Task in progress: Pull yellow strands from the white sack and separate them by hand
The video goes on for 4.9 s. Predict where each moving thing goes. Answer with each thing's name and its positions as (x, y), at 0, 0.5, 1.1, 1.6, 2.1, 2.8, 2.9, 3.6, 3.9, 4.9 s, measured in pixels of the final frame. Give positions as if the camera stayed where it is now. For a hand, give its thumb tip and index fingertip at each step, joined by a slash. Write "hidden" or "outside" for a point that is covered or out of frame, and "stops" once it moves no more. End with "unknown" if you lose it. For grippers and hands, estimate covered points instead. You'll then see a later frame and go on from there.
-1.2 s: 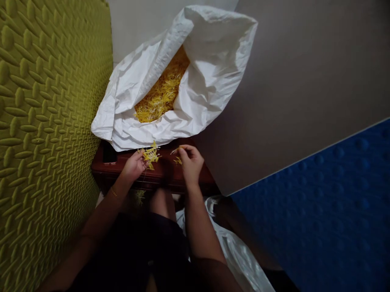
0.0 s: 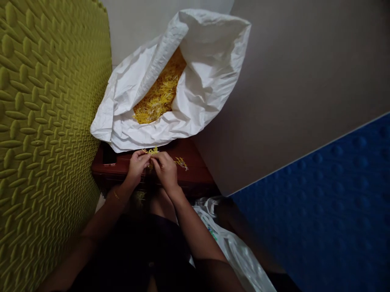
tangled bunch of yellow strands: (151, 154) (151, 156) (153, 156) (153, 155) (148, 158) (151, 161) (153, 162) (149, 160) (149, 159) (150, 163)
left hand: (151, 155)/(147, 153) (152, 156)/(149, 159) (146, 154)/(144, 156) (144, 152)/(142, 154) (149, 153)/(146, 157) (154, 156)/(151, 158) (155, 155)/(152, 157) (140, 151)/(139, 153) (142, 150)/(141, 153) (155, 160)/(152, 159)
right hand: (153, 158)/(148, 158) (153, 159)/(150, 160) (189, 155)/(189, 154) (183, 160)/(182, 154) (153, 159)/(150, 158) (156, 157)/(156, 156) (159, 156)/(158, 155) (186, 160)/(186, 156) (165, 156)/(161, 153) (160, 157)/(160, 158)

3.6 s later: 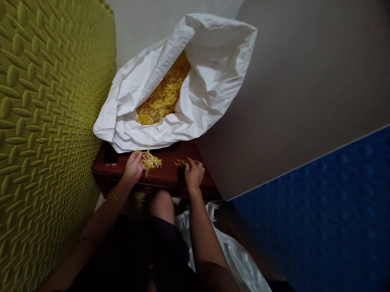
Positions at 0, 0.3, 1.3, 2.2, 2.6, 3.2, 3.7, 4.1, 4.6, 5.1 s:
left hand: (142, 152)/(141, 154) (144, 151)/(143, 154) (157, 162)/(153, 161) (150, 160)/(149, 158) (153, 160)/(154, 158) (154, 162)/(153, 163) (147, 157)/(143, 160) (145, 156)/(144, 158) (150, 157)/(148, 158) (153, 162)/(149, 161)
right hand: (187, 163)/(188, 159) (167, 158)/(163, 155) (162, 159)/(162, 160) (189, 161)/(187, 160) (173, 155)/(169, 150) (157, 159)/(157, 160) (198, 149)/(197, 150) (185, 160)/(185, 155) (153, 161)/(150, 159) (153, 162)/(151, 161)

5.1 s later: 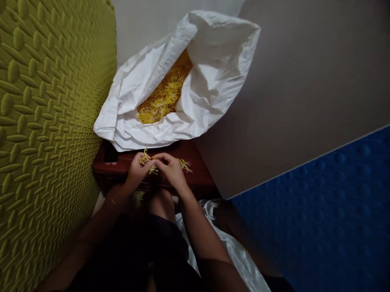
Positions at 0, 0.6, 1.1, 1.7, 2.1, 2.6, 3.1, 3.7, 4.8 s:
left hand: (154, 161)/(150, 160) (157, 163)/(155, 163) (150, 161)/(149, 161) (150, 160)/(153, 159) (151, 160)/(153, 160) (158, 162)/(158, 163) (152, 157)/(151, 156) (157, 160)/(158, 158) (149, 155)/(151, 153)
right hand: (154, 161)/(152, 159) (156, 160)/(156, 160) (186, 155)/(185, 154) (163, 159)/(158, 152) (162, 162)/(158, 158) (165, 158)/(165, 158) (191, 156)/(189, 158) (177, 153)/(176, 151) (155, 161)/(154, 156)

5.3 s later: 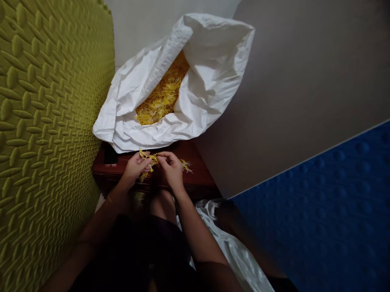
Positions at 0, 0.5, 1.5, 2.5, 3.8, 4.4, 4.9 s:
tangled bunch of yellow strands: (149, 162) (149, 163) (156, 166) (150, 165) (153, 168) (151, 166) (150, 166)
left hand: (153, 160)/(150, 154) (152, 159)/(146, 157) (154, 159)/(154, 163) (151, 160)/(149, 164) (149, 158)/(146, 160) (152, 158)/(150, 162) (154, 161)/(151, 163)
right hand: (159, 158)/(158, 156) (159, 158)/(156, 155) (164, 157)/(164, 158) (155, 165)/(154, 159) (157, 165)/(156, 165) (155, 164)/(153, 157) (154, 165)/(151, 160)

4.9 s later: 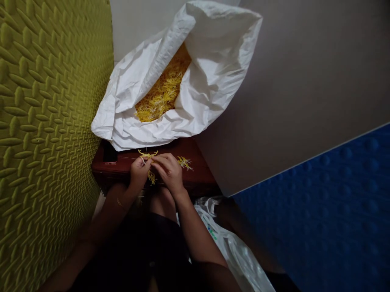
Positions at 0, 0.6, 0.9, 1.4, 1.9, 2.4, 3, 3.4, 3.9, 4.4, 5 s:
tangled bunch of yellow strands: (150, 164) (154, 163) (153, 166) (153, 163) (154, 164) (158, 165) (150, 163) (152, 163) (148, 162) (148, 168) (147, 167)
left hand: (154, 159)/(151, 160) (158, 157)/(156, 162) (162, 163)/(158, 163) (160, 162)/(157, 159) (159, 162)/(158, 161) (157, 159)/(154, 160) (154, 158)/(150, 159) (159, 165)/(154, 162) (158, 166)/(153, 163) (155, 161)/(148, 160) (152, 158)/(146, 158)
right hand: (154, 163)/(151, 158) (163, 159)/(161, 159) (164, 160)/(160, 159) (160, 161)/(158, 158) (159, 159)/(158, 160) (169, 155)/(167, 155) (157, 163)/(156, 157) (161, 161)/(158, 163) (158, 163)/(158, 165) (184, 154)/(183, 154) (181, 158)/(181, 155)

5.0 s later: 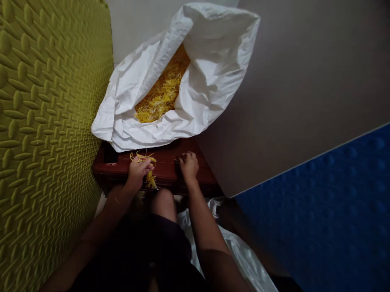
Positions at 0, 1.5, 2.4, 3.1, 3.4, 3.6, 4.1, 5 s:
tangled bunch of yellow strands: (147, 168) (149, 167) (150, 171) (153, 170) stops
left hand: (152, 159)/(146, 160) (155, 164)/(153, 163) (145, 156)/(146, 157) (138, 151)/(147, 152) (141, 154)/(143, 155) (130, 154)/(130, 155) (148, 163)/(151, 163) (151, 166)/(151, 165)
right hand: (182, 159)/(181, 156) (156, 163)/(153, 162) (189, 157)/(187, 156) (161, 162)/(160, 161) (164, 160)/(164, 159) (167, 159)/(167, 157) (162, 160)/(162, 157) (157, 163)/(154, 161)

